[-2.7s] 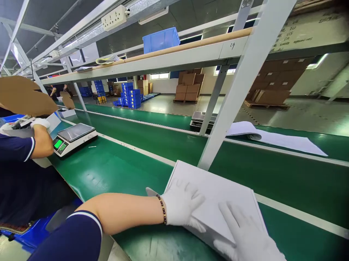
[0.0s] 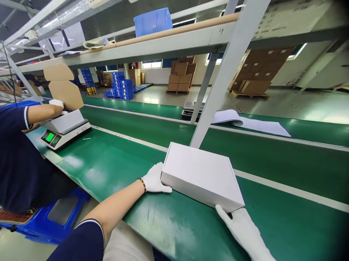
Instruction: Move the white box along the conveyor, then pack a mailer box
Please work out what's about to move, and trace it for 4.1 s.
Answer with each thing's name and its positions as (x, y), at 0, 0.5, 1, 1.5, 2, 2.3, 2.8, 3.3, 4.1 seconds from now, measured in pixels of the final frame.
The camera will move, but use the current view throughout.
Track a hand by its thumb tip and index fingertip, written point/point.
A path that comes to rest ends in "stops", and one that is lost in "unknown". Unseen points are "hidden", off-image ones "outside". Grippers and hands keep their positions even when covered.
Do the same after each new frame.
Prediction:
closed white box: (202, 176) (310, 260) outside hidden hidden hidden hidden hidden hidden
left hand: (170, 192)/(168, 168) (209, 230)/(209, 195) (205, 209)/(200, 195) (192, 188)/(189, 180) stops

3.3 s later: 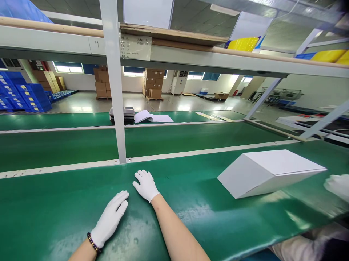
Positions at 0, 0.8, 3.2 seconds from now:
left hand: (126, 201)/(127, 194) (126, 202)/(127, 195) (114, 242)/(111, 224)
right hand: (134, 183)/(135, 176) (134, 183)/(135, 176) (141, 226)/(139, 209)

